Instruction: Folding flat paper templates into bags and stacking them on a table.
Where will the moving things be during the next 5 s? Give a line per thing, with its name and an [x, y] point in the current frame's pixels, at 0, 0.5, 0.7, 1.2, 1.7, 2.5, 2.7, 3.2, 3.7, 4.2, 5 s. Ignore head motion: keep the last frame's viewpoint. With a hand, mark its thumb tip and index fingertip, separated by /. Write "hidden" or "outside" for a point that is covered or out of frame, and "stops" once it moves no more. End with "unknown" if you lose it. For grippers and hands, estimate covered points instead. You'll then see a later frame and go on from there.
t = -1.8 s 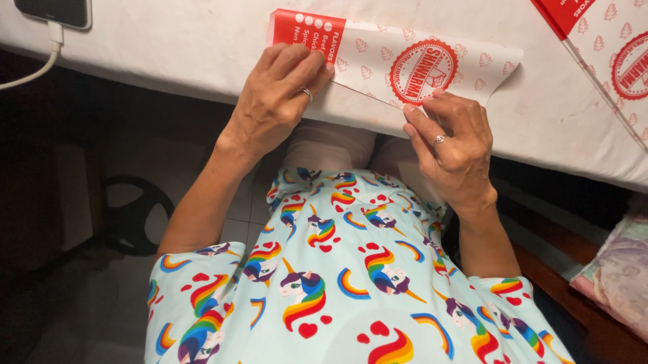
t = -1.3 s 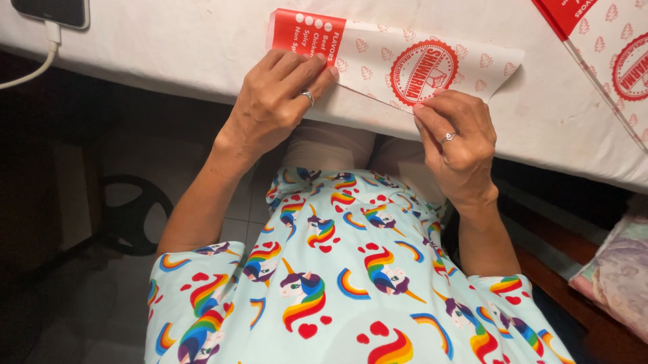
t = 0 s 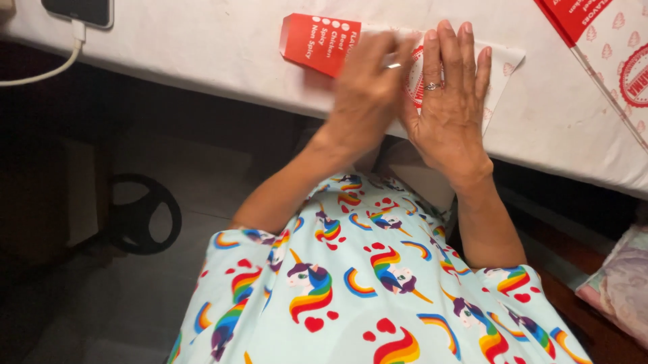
red and white shawarma paper bag: [410, 69] [393, 65] [396, 69] [409, 74] [407, 73] [451, 87] [462, 85] [437, 87] [427, 83] [424, 92] [414, 86]
left hand: [406, 58]/[406, 43] [322, 38]/[313, 7] [272, 28]/[260, 2] [383, 99]/[364, 9] [385, 131]/[365, 13] [390, 126]/[417, 84] [395, 88]/[417, 71] [380, 98]/[417, 82] [353, 96]/[355, 91] [400, 92]/[410, 46] [316, 89]/[320, 81]
right hand: [402, 90]/[429, 35] [398, 91]/[433, 38] [396, 93]/[430, 39] [451, 117]/[513, 46] [363, 162]/[415, 96] [514, 134]/[513, 134] [515, 130]/[538, 111] [458, 115]/[463, 104] [431, 113]/[436, 111] [405, 96]/[415, 49] [410, 118]/[471, 54]

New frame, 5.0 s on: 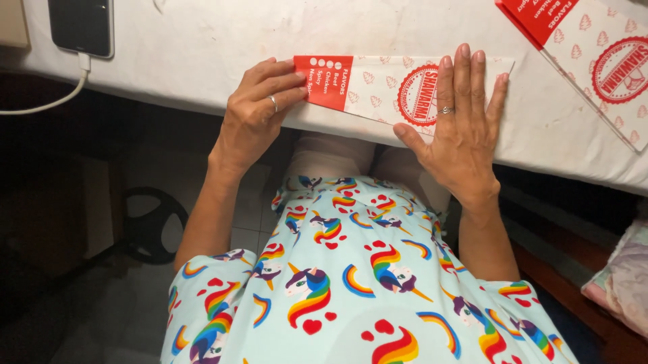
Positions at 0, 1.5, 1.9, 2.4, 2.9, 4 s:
red and white shawarma paper bag: [395, 91] [406, 93] [410, 101] [416, 104] [420, 95] [429, 94]
left hand: [302, 98]/[305, 90] [328, 94]/[295, 43] [345, 116]/[311, 64] [299, 79]/[327, 46] [389, 131]/[410, 88] [392, 113]/[403, 114]
right hand: [394, 122]/[446, 59] [439, 124]/[528, 67] [391, 148]/[430, 100] [435, 147]/[496, 99] [446, 148]/[466, 131] [460, 150]/[466, 146]

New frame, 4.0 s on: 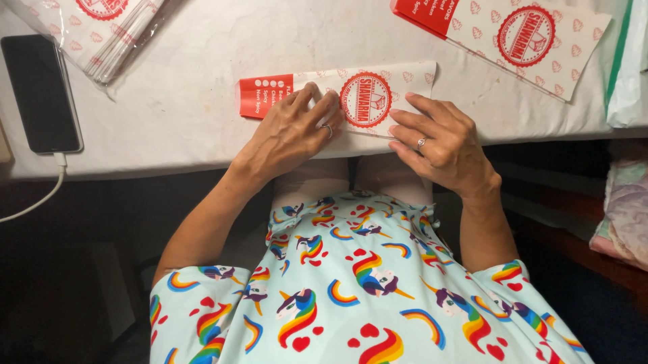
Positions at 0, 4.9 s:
red and white shawarma paper bag: [504, 30] [413, 72]
right hand: [390, 138]/[394, 133] [419, 97]/[418, 95]

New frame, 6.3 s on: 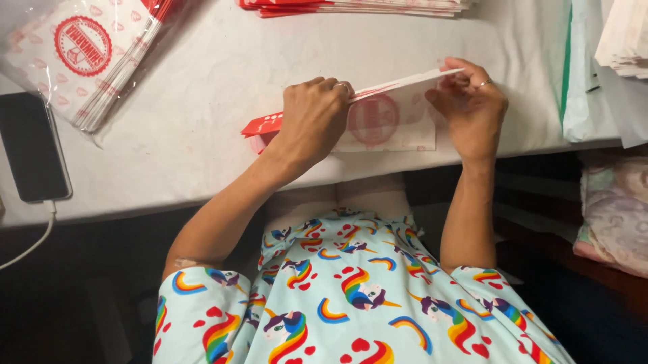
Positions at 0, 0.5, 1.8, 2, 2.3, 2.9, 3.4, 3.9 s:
red and white shawarma paper bag: [359, 106] [360, 115] [268, 106] [279, 114] [282, 117] [209, 95] [309, 86] [386, 84]
red and white shawarma paper bag: hidden hidden hidden [312, 116] [369, 102] [438, 37] stops
left hand: [332, 102]/[336, 110] [337, 108]/[330, 102] [238, 116]/[210, 119] [242, 116]/[223, 114] [232, 109]/[225, 105] [112, 91]/[160, 86] [253, 65]/[264, 81] [372, 127]/[374, 81]
right hand: [427, 89]/[448, 63] [427, 94]/[444, 92] [348, 111]/[372, 86] [362, 104]/[378, 100] [424, 73]/[439, 75] [542, 41]/[548, 28] [413, 85]/[417, 97] [460, 107]/[457, 87]

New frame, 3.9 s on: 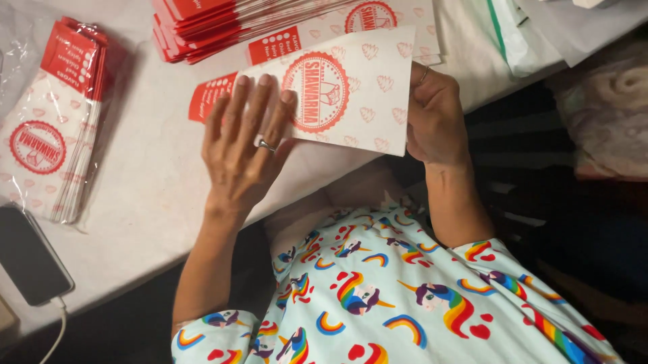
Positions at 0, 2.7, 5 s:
red and white shawarma paper bag: [304, 93] [338, 59] [249, 16]
red and white shawarma paper bag: [425, 59] [425, 59] [257, 43]
red and white shawarma paper bag: [349, 22] [349, 22] [257, 33]
left hand: [306, 137]/[288, 95] [310, 115]/[294, 58] [219, 67]/[215, 28]
right hand: [383, 89]/[373, 72] [358, 101]/[362, 3] [294, 58]/outside

